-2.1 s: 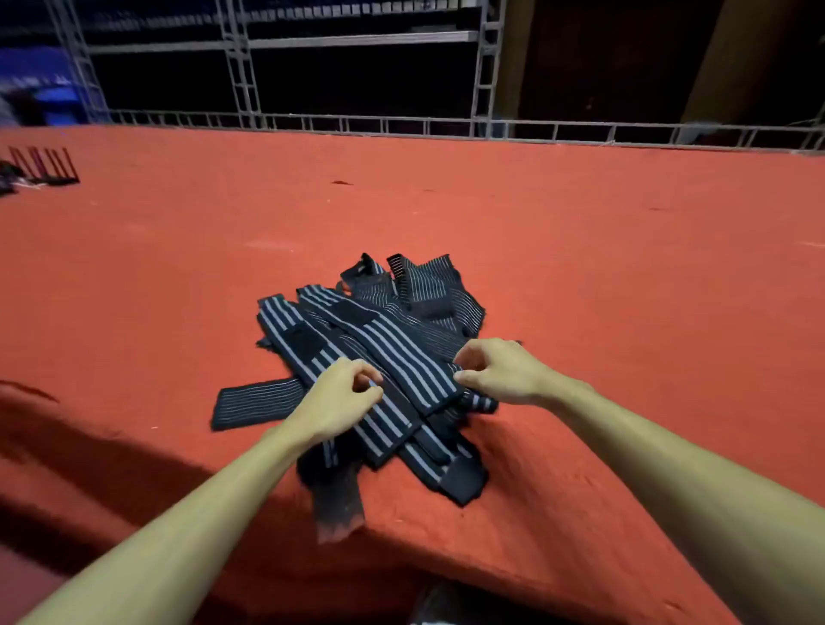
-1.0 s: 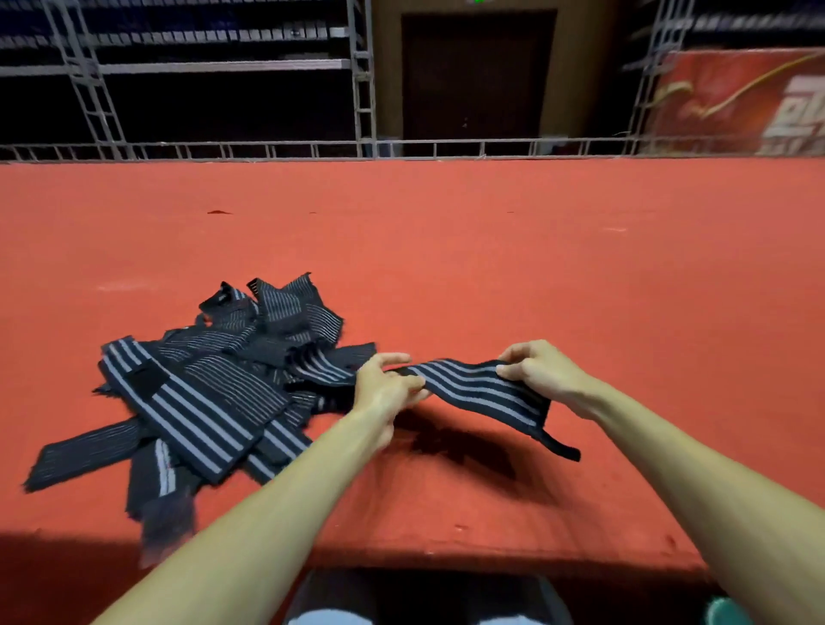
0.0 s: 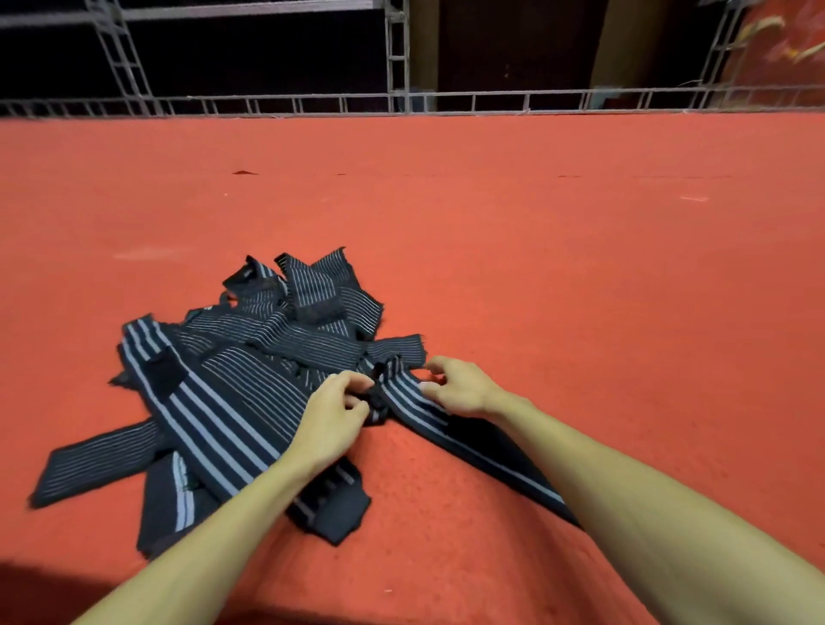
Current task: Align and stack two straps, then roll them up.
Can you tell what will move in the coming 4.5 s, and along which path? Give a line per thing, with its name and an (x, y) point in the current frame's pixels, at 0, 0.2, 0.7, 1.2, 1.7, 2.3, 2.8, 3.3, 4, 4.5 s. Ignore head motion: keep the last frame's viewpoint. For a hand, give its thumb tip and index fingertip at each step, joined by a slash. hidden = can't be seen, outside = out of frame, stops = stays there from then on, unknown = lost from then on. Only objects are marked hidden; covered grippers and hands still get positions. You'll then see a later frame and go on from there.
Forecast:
black wrap with wide grey stripes: (451, 432) (439, 429) (574, 491) (728, 499) outside (561, 462) (541, 484) (562, 555) stops
black wrap with wide grey stripes: (200, 415) (200, 415) (200, 415) (200, 415) (200, 415) (200, 415) (200, 415) (200, 415) (195, 413) (309, 371)
left hand: (357, 408)/(375, 389) (359, 397)/(373, 379) (433, 374)/(434, 366) (611, 449)/(625, 406) (812, 431)/(814, 383) (520, 397)/(521, 393) (514, 400)/(511, 390) (369, 412)/(389, 399) (200, 435)/(178, 416) (290, 393)/(263, 368)
right hand: (419, 387)/(423, 369) (407, 392)/(413, 375) (506, 385)/(510, 369) (697, 291)/(706, 284) (795, 179)/(773, 145) (573, 310)/(571, 297) (551, 362)/(545, 346) (431, 384)/(421, 374) (246, 436)/(256, 441) (417, 349)/(392, 352)

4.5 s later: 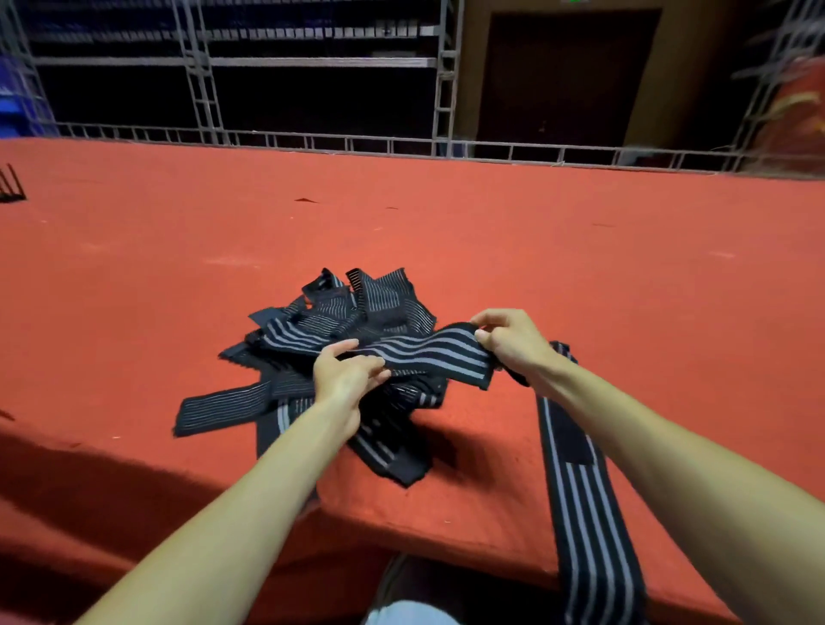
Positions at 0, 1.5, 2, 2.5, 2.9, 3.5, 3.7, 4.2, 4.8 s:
black wrap with wide grey stripes: (393, 352) (407, 395) (491, 403) (517, 416) (563, 410) (714, 368) (736, 388) (722, 375) (605, 366)
black wrap with thin pinstripes: hidden hidden hidden (426, 365) (432, 364) (578, 332) (572, 382) (517, 350) (464, 340)
left hand: (382, 365)/(360, 345) (333, 379)/(332, 368) (400, 359)/(392, 331) (456, 381)/(449, 380) (429, 373)/(425, 357) (597, 394)/(620, 372) (614, 343)/(572, 292) (514, 313)/(519, 309) (516, 383)/(532, 327)
right hand: (483, 339)/(466, 337) (366, 355)/(373, 349) (469, 327)/(468, 329) (513, 353)/(508, 354) (575, 340)/(572, 339) (716, 263)/(698, 238) (718, 292)/(691, 267) (721, 297)/(708, 268) (635, 284)/(627, 276)

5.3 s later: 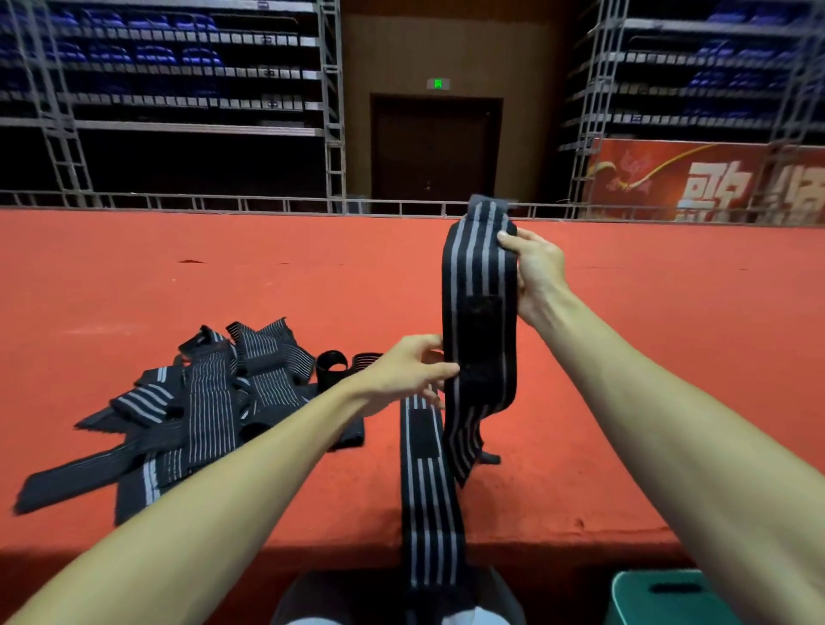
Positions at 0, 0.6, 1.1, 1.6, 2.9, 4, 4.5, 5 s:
black wrap with wide grey stripes: (429, 490) (429, 490) (429, 490) (429, 490) (421, 411) (443, 350) (466, 416) (465, 422)
black wrap with wide grey stripes: (480, 341) (506, 438) (478, 468) (482, 481) (495, 494) stops
left hand: (454, 367)/(470, 356) (492, 422)/(500, 421) (452, 417)/(443, 398) (420, 403)/(420, 395) (402, 381)/(403, 365) (440, 332)/(452, 337) (456, 404)/(451, 400) (442, 378)/(441, 380)
right hand: (495, 238)/(493, 228) (507, 312)/(504, 301) (469, 362)/(470, 358) (469, 385)/(472, 380) (433, 358)/(429, 359) (452, 299)/(452, 296) (473, 375)/(471, 371) (461, 384)/(462, 381)

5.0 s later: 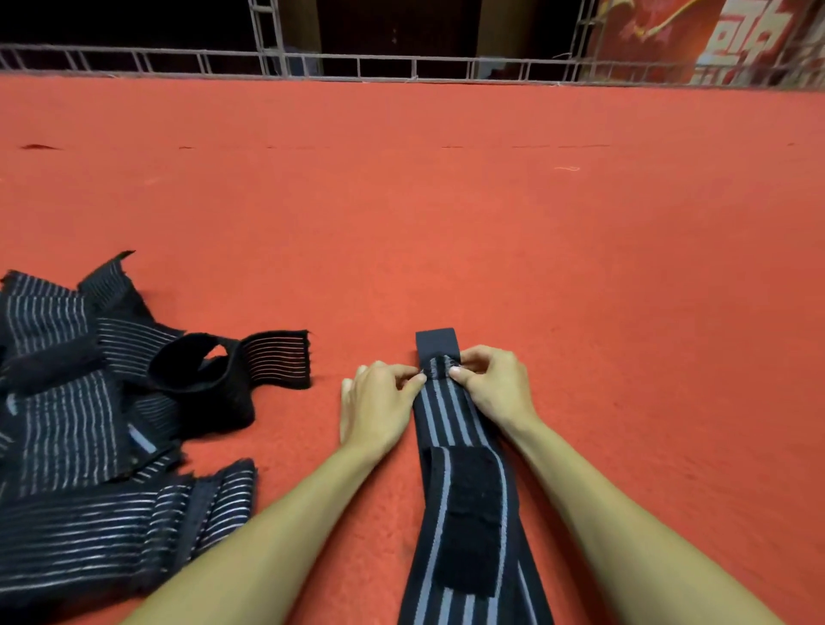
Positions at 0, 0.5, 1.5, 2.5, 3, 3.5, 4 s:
black wrap with wide grey stripes: (467, 503) (459, 500) outside (388, 510) (391, 523) (389, 515) (395, 510)
black wrap with wide grey stripes: (528, 573) (524, 577) hidden (382, 541) stops

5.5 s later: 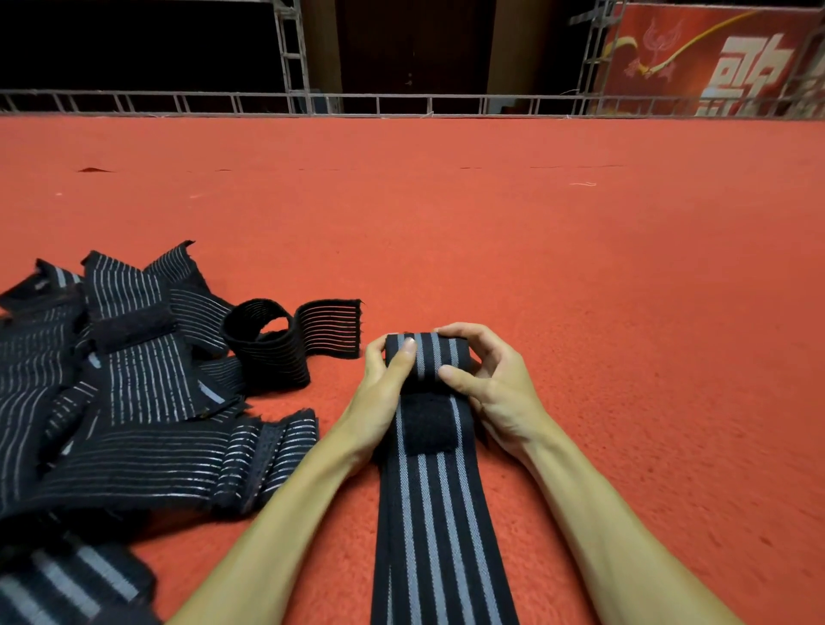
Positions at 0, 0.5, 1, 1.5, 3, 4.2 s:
black wrap with wide grey stripes: (436, 457) (437, 455) (437, 446) (435, 437) (431, 410) (427, 361)
black wrap with wide grey stripes: (428, 461) (429, 459) (429, 450) (428, 441) (431, 412) (427, 365)
left hand: (419, 336)/(407, 333) (422, 380)/(413, 334) (425, 358)/(406, 327) (419, 365)/(403, 337) (427, 380)/(406, 342) (428, 371)/(417, 342)
right hand: (432, 376)/(440, 337) (448, 332)/(426, 335) (440, 352)/(431, 330) (434, 390)/(432, 347) (452, 326)/(438, 310) (432, 339)/(439, 315)

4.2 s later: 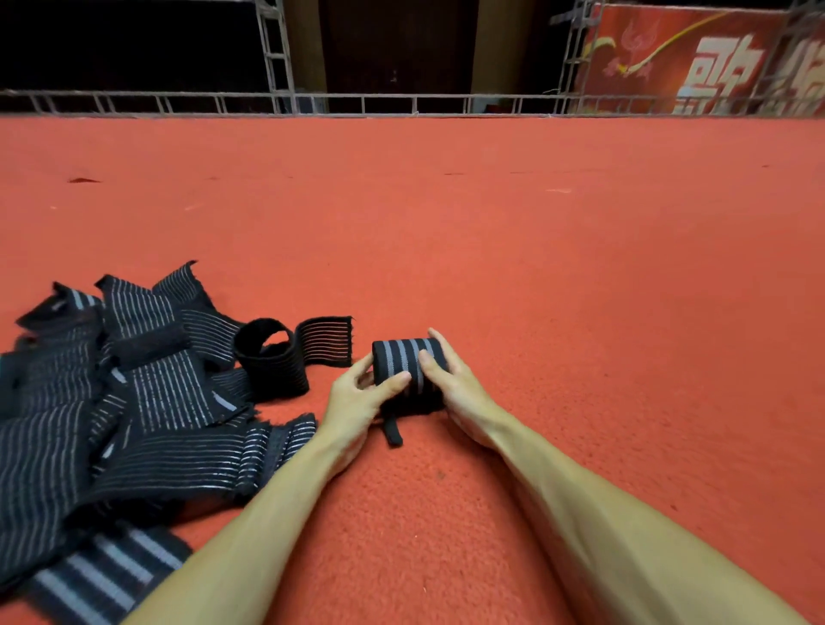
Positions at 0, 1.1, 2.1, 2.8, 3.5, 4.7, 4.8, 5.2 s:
black wrap with wide grey stripes: (409, 371) (619, 343) stops
black wrap with wide grey stripes: (409, 374) (618, 346) stops
black wrap with thin pinstripes: (286, 354) (286, 354) (286, 354) (313, 373) (448, 445) (487, 394) (465, 410) (521, 417)
left hand: (409, 379)/(400, 354) (606, 347)/(586, 337) (243, 428)/(267, 410) (221, 443)/(234, 425) (369, 434)/(351, 413) (339, 349)/(339, 319) (382, 295)/(359, 259) outside
right hand: (412, 352)/(419, 329) (628, 343)/(627, 323) (357, 411)/(350, 381) (311, 387)/(313, 386) (500, 444)/(485, 412) (495, 361)/(484, 359) (477, 355)/(468, 332) (499, 125)/(483, 166)

